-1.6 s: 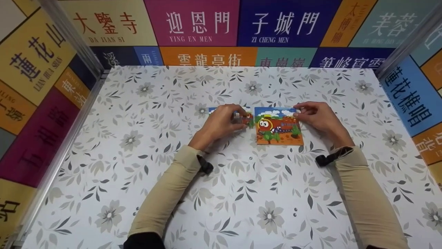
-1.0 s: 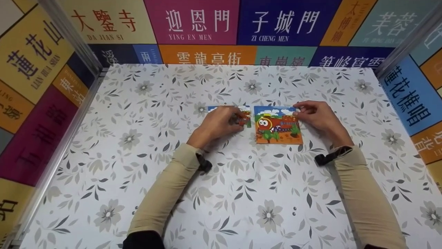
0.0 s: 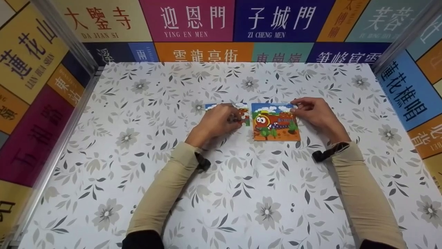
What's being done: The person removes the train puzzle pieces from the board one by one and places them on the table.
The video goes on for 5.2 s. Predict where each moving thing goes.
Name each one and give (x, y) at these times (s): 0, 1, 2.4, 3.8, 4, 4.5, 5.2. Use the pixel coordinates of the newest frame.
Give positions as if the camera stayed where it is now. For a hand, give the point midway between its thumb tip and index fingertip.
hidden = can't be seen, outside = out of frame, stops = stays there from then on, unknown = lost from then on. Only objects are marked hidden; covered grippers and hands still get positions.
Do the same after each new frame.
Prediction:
red and blue train body puzzle piece: (275, 122) (275, 122) (275, 122) (275, 122) (275, 121) (273, 119) (249, 107)
left hand: (244, 121) (269, 122) (280, 120) (278, 114) (278, 114) (276, 110) (253, 102)

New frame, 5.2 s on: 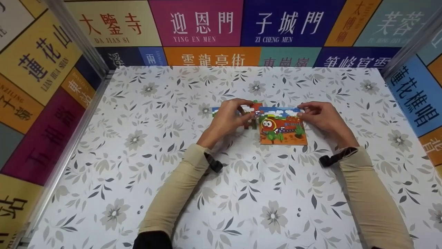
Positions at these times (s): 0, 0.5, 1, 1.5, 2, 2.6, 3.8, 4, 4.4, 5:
red and blue train body puzzle piece: (256, 111) (244, 114) (236, 120) (235, 125) (235, 125) hidden (232, 124) stops
left hand: (259, 106) (246, 107) (237, 114) (237, 121) (237, 121) (250, 120) (275, 123) stops

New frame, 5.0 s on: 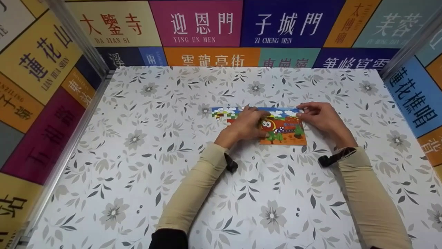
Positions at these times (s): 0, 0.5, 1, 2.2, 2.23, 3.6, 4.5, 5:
train face puzzle piece: (267, 124) (266, 123) (267, 123) (240, 115) (239, 115) (218, 125) stops
left hand: (274, 122) (272, 121) (274, 124) (246, 112) (245, 112) (223, 123) (252, 123) (277, 129)

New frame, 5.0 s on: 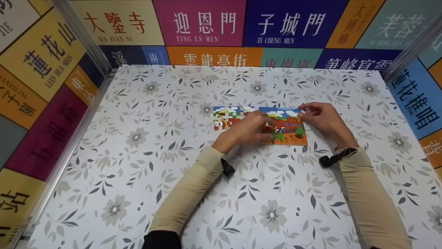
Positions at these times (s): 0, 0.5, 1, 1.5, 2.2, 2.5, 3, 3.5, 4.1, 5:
orange corner puzzle piece with small cactus: (299, 137) (299, 137) (299, 137) (299, 137) (299, 137) (299, 137) (298, 135) (281, 129) (256, 132) (251, 136)
left hand: (278, 129) (294, 132) (300, 135) (303, 134) (302, 130) (303, 131) (301, 130) (286, 123) (259, 125) (255, 133)

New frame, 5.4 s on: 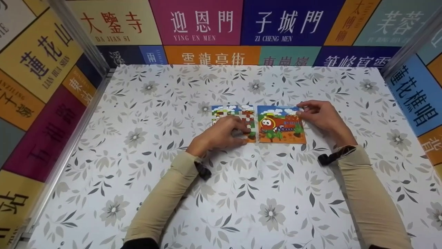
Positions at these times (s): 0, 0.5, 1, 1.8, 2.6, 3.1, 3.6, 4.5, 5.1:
orange desert edge puzzle piece: (282, 138) (282, 138) (282, 138) (282, 138) (282, 138) (283, 137) (266, 131) (240, 123) (235, 137)
left hand: (253, 134) (258, 131) (277, 133) (287, 130) (288, 132) (286, 135) (273, 123) (243, 120) (239, 134)

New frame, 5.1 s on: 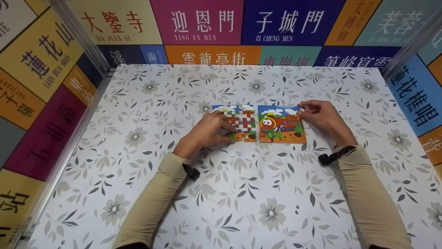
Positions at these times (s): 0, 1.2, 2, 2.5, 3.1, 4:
orange corner puzzle piece with large cactus: (269, 136) (269, 136) (269, 136) (269, 136) (269, 135) (236, 122)
left hand: (240, 134) (256, 127) (273, 132) (274, 127) (274, 128) (242, 115)

